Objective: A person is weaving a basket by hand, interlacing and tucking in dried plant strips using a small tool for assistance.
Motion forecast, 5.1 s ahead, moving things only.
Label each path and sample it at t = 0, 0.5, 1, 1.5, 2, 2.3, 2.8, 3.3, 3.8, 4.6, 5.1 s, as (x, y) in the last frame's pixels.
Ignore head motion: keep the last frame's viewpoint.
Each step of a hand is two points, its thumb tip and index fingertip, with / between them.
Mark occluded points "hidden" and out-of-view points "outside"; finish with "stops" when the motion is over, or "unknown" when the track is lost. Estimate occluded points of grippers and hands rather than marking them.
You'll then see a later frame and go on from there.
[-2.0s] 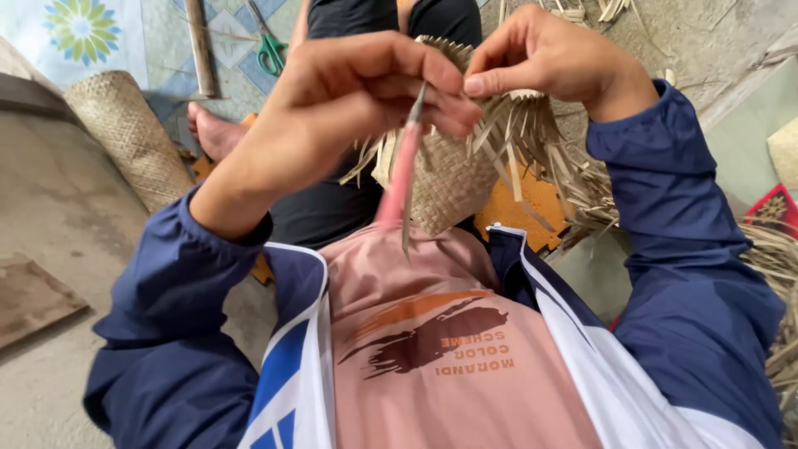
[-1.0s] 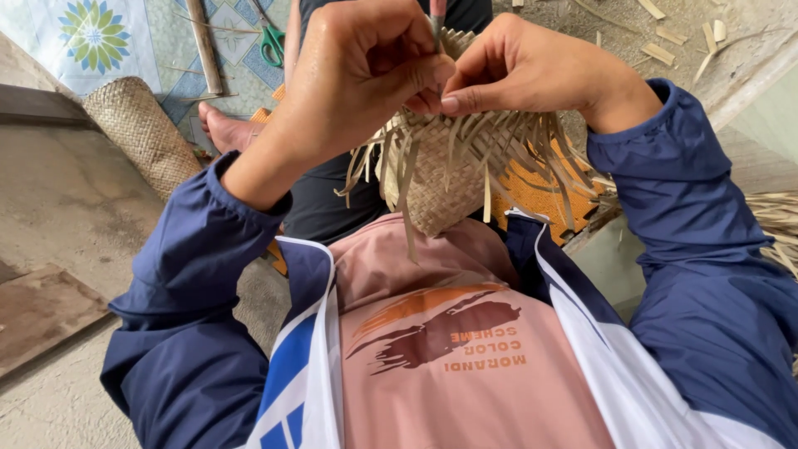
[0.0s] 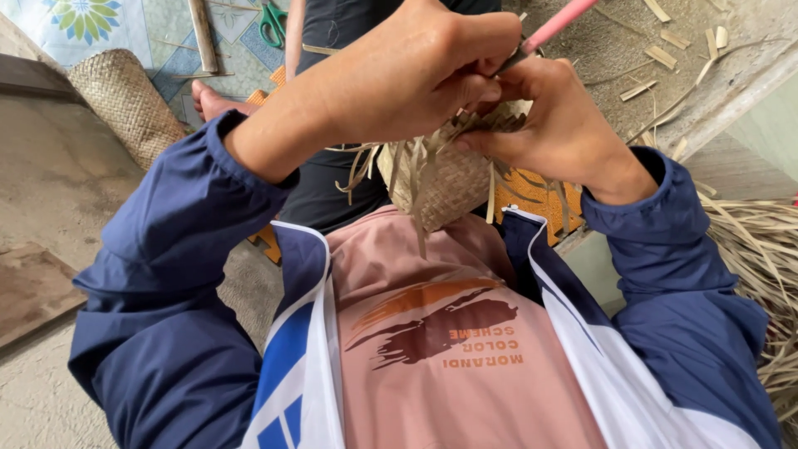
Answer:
unfinished woven basket with loose strips: (446, 150) (452, 154) (452, 148) (456, 139) (474, 105) (482, 104) (498, 1) (469, 31) (459, 38) (447, 39) (456, 30)
small pink-handled knife: (530, 45) (524, 27) (518, 31) (478, 138) (444, 232) (431, 194) (398, 114) (429, 122) (423, 115) (463, 131) (461, 119)
left hand: (485, 95)/(477, 79) (493, 76)/(480, 70) (487, 77)/(480, 73) (477, 43)/(476, 56) (465, 146)/(481, 115) (459, 103)/(466, 69) (462, 68)/(463, 50) (457, 82)/(451, 71) (437, 80)/(425, 77) (479, 89)/(460, 71) (480, 80)/(473, 62)
right hand: (470, 147)/(470, 106) (468, 141)/(464, 79) (468, 135)/(460, 87) (467, 131)/(465, 106) (482, 111)/(470, 94) (489, 75)/(492, 43) (480, 69)/(521, 41) (462, 80)/(493, 51) (490, 77)/(522, 51) (486, 82)/(519, 46) (490, 70)/(490, 63)

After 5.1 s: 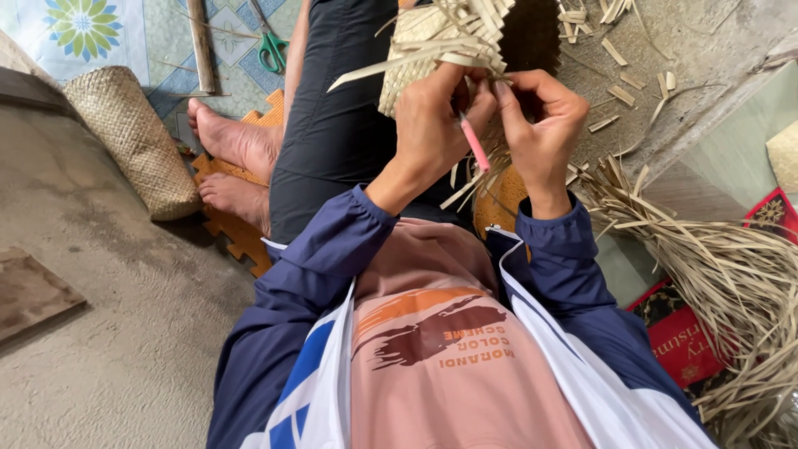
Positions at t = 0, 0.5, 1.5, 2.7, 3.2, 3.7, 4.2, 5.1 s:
unfinished woven basket with loose strips: (468, 50) (479, 104) (448, 144) (459, 139) (459, 137) (457, 135) (449, 145) (436, 134)
small pink-handled knife: (468, 130) (467, 120) (375, 217) (339, 206) (334, 221) hidden hidden (348, 174)
left hand: (487, 96)/(481, 79) (480, 111)/(481, 94) (431, 165)/(430, 133) (424, 169)/(448, 140) (423, 169)/(445, 129) (433, 143)/(449, 132) (430, 134)/(435, 129) (420, 143)/(431, 122)
right hand: (495, 88)/(496, 82) (497, 141)/(506, 100) (494, 124)/(483, 114) (483, 131)/(479, 120) (480, 132)/(486, 113) (483, 127)/(482, 110) (478, 153)/(467, 149) (467, 136)/(476, 134)

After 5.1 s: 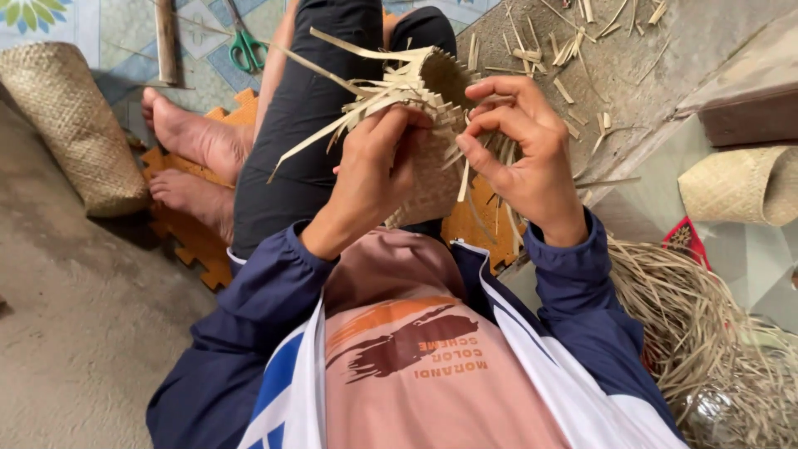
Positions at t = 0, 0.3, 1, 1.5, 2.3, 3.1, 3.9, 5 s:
unfinished woven basket with loose strips: (429, 137) (426, 136) (421, 139) (431, 143) (438, 148) (446, 150) (458, 129) (461, 117)
small pink-handled knife: (338, 170) (341, 167) (339, 169) (314, 176) (454, 113) (438, 112) (431, 97) (436, 95)
left hand: (411, 145)/(425, 125) (412, 145)/(428, 126) (416, 147)/(427, 127) (406, 160)/(414, 135) (442, 135)/(438, 129) (441, 142)/(455, 131) (451, 122)/(452, 119) (469, 108)/(472, 110)
right hand: (459, 141)/(467, 140) (453, 152)/(476, 156) (470, 131)/(482, 136) (471, 138)/(477, 133) (490, 137)/(480, 124) (480, 133)/(484, 133) (469, 127)/(473, 111) (476, 108)/(476, 106)

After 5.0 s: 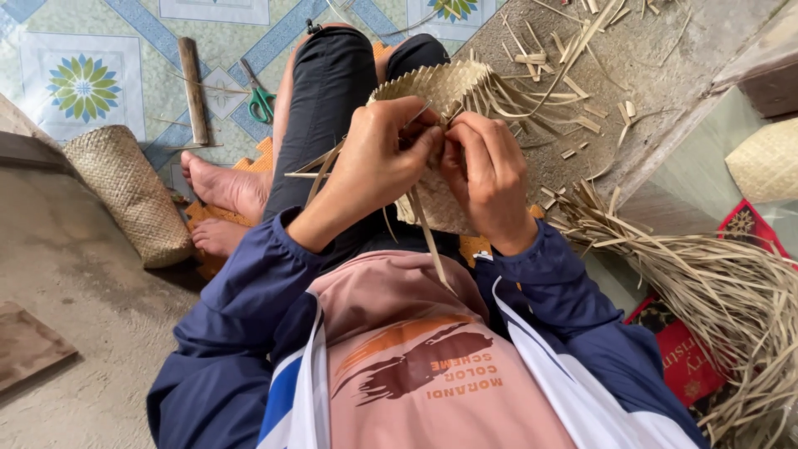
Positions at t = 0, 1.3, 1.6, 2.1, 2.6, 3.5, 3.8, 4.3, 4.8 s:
unfinished woven basket with loose strips: (434, 143) (438, 151) (430, 165) (443, 163) (447, 158) (445, 122) (461, 136) (447, 166) (450, 169)
small pink-handled knife: (407, 128) (391, 114) (397, 118) (400, 138) (430, 172) (424, 164) (423, 161) (378, 194) (373, 177)
left hand: (440, 134)/(443, 135) (425, 131)/(432, 123) (430, 148)/(435, 137) (425, 149)/(437, 144) (436, 152)/(439, 158) (446, 138)/(445, 119) (451, 137)/(436, 134) (435, 170)/(420, 188) (416, 167)/(403, 180)
right hand: (447, 133)/(446, 131) (499, 160)/(497, 145) (448, 143)/(455, 137) (453, 159)/(455, 134) (455, 196)/(462, 146) (475, 106)/(466, 99) (465, 113)/(465, 124) (441, 118)/(452, 137) (427, 145)/(428, 105)

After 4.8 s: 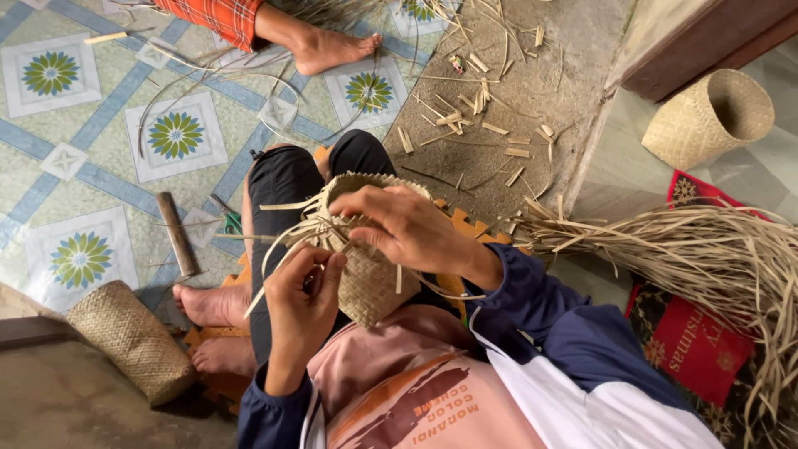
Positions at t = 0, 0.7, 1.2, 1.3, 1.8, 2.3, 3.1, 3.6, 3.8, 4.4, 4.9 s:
unfinished woven basket with loose strips: (372, 252) (376, 237) (389, 241) (387, 242) (362, 267) (341, 261) (344, 257) (347, 257) (346, 257) (340, 262) (338, 268)
small pink-handled knife: (312, 277) hidden hidden hidden (106, 349) (189, 342) (273, 335) (283, 310) (285, 309) (282, 316) (279, 321)
left hand: (345, 258)/(337, 272) (362, 253)/(360, 234) (373, 258)/(355, 250) (368, 256)/(351, 252) (114, 373)/(170, 292) (328, 276)/(330, 256) (327, 277)/(331, 253) (335, 265)/(335, 250) (339, 262)/(338, 254) (325, 275)/(324, 260) (325, 271)/(324, 256)
right hand: (350, 239)/(335, 213) (399, 229)/(398, 200) (422, 206)/(417, 195) (412, 217)/(411, 192) (391, 248)/(387, 220) (350, 225)/(348, 221) (364, 235)/(350, 220) (368, 238)/(352, 219) (370, 244)/(351, 221) (374, 248)/(359, 254) (360, 239)/(357, 232)

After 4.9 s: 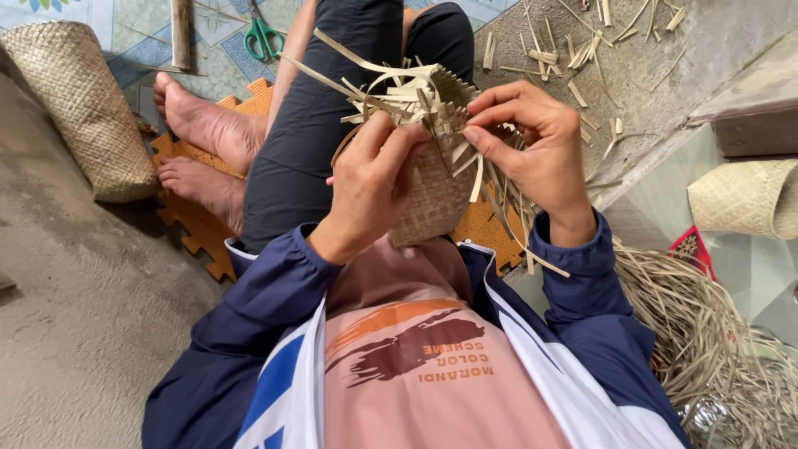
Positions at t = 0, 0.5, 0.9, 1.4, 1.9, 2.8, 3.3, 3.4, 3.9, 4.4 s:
unfinished woven basket with loose strips: (426, 155) (428, 157) (430, 156) (423, 160) (425, 155) (443, 154) (445, 153) (445, 153) (440, 149) (432, 151)
small pink-handled knife: (332, 181) (329, 183) (329, 181) (445, 87) (444, 81) (318, 177) (318, 178) (318, 181) (331, 156) (329, 158)
left hand: (410, 150)/(426, 134) (408, 139)/(429, 134) (405, 135)/(427, 133) (449, 106)/(443, 70) (425, 112)/(436, 103) (422, 143)/(420, 136) (411, 157)/(432, 135) (411, 154)/(431, 133) (407, 148)/(433, 128) (416, 144)/(434, 129)
right hand: (468, 133)/(472, 124) (462, 119)/(464, 120) (458, 126)/(466, 124) (462, 122)/(463, 112) (467, 121)/(472, 118) (468, 140)/(472, 101) (468, 138)/(478, 96) (468, 139)/(478, 96) (472, 135)/(480, 123) (479, 140)/(482, 139)

